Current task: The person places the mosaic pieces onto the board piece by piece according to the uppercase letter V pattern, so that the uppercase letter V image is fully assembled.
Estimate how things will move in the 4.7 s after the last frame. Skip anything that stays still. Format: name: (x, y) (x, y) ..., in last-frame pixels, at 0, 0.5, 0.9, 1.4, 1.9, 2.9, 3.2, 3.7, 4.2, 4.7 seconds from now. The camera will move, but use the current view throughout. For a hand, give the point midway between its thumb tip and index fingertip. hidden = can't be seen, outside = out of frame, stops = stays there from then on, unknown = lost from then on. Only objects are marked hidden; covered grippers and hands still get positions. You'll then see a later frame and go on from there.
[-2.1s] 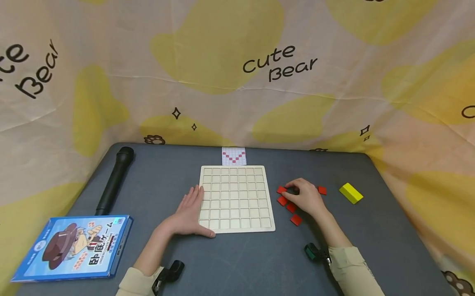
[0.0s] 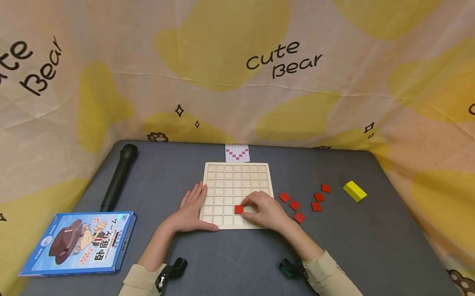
red square tile: (284, 197) (284, 197) (284, 197) (284, 197) (283, 196) (283, 196) (274, 194) (248, 198) (233, 199) (229, 200)
right hand: (240, 211) (240, 211) (247, 207) (278, 198) (284, 198) (284, 198) (274, 198) (249, 201) (233, 201) (229, 201)

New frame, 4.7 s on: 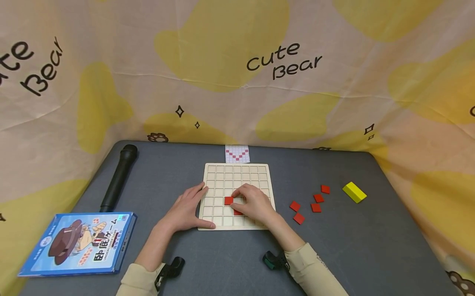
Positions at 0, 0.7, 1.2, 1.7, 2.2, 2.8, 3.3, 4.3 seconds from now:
red square tile: (295, 206) (295, 206) (295, 205) (295, 204) (295, 203) (281, 199) (256, 195) (222, 191)
right hand: (229, 202) (248, 199) (286, 201) (293, 206) (296, 206) (281, 201) (257, 197) (222, 193)

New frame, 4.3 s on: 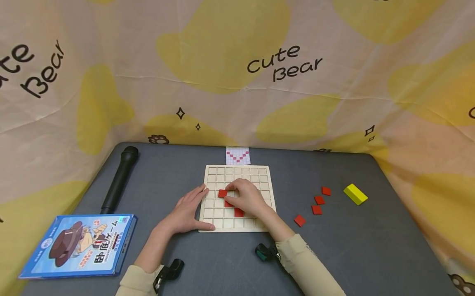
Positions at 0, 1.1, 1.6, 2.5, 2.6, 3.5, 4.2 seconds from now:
red square tile: (300, 220) (300, 220) (300, 220) (299, 221) (299, 221) (294, 215) (277, 204)
right hand: (223, 194) (233, 196) (263, 197) (299, 216) (299, 219) (294, 217) (276, 207)

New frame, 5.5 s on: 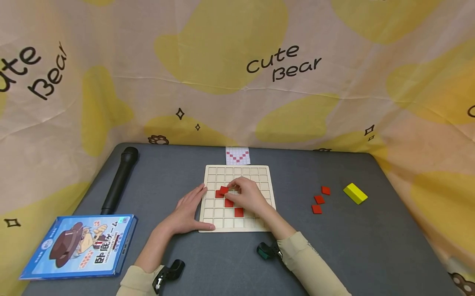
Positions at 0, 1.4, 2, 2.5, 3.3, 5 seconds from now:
red square tile: (224, 190) (211, 185) stops
red square tile: (317, 209) (317, 209) (317, 209) (316, 209) (315, 209) (258, 202)
right hand: (224, 192) (217, 185) (259, 195) (302, 203) (315, 211) (257, 204)

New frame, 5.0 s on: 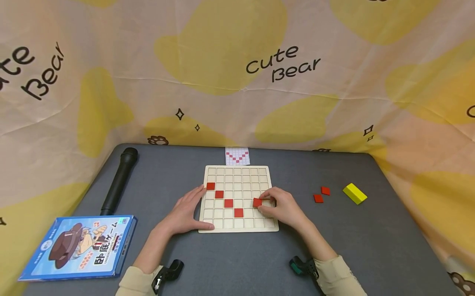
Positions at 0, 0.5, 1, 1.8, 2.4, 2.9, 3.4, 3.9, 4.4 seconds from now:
red square tile: (258, 202) (248, 202) stops
red square tile: (318, 198) (318, 198) (318, 198) (318, 198) (317, 198) (315, 198) (308, 197) (289, 193) (265, 193)
right hand: (257, 205) (248, 204) (248, 204) (281, 196) (315, 198) (316, 201) (308, 200) (289, 196) (265, 195)

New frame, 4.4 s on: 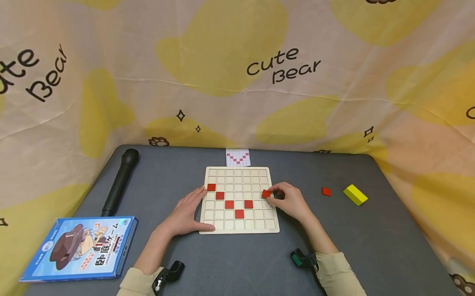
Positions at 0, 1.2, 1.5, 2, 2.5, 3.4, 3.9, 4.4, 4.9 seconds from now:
red square tile: (327, 192) (327, 192) (327, 192) (326, 192) (326, 192) (318, 192) (306, 191) (287, 190) (269, 186)
right hand: (266, 196) (258, 195) (273, 190) (305, 188) (321, 191) (318, 195) (306, 193) (287, 192) (268, 188)

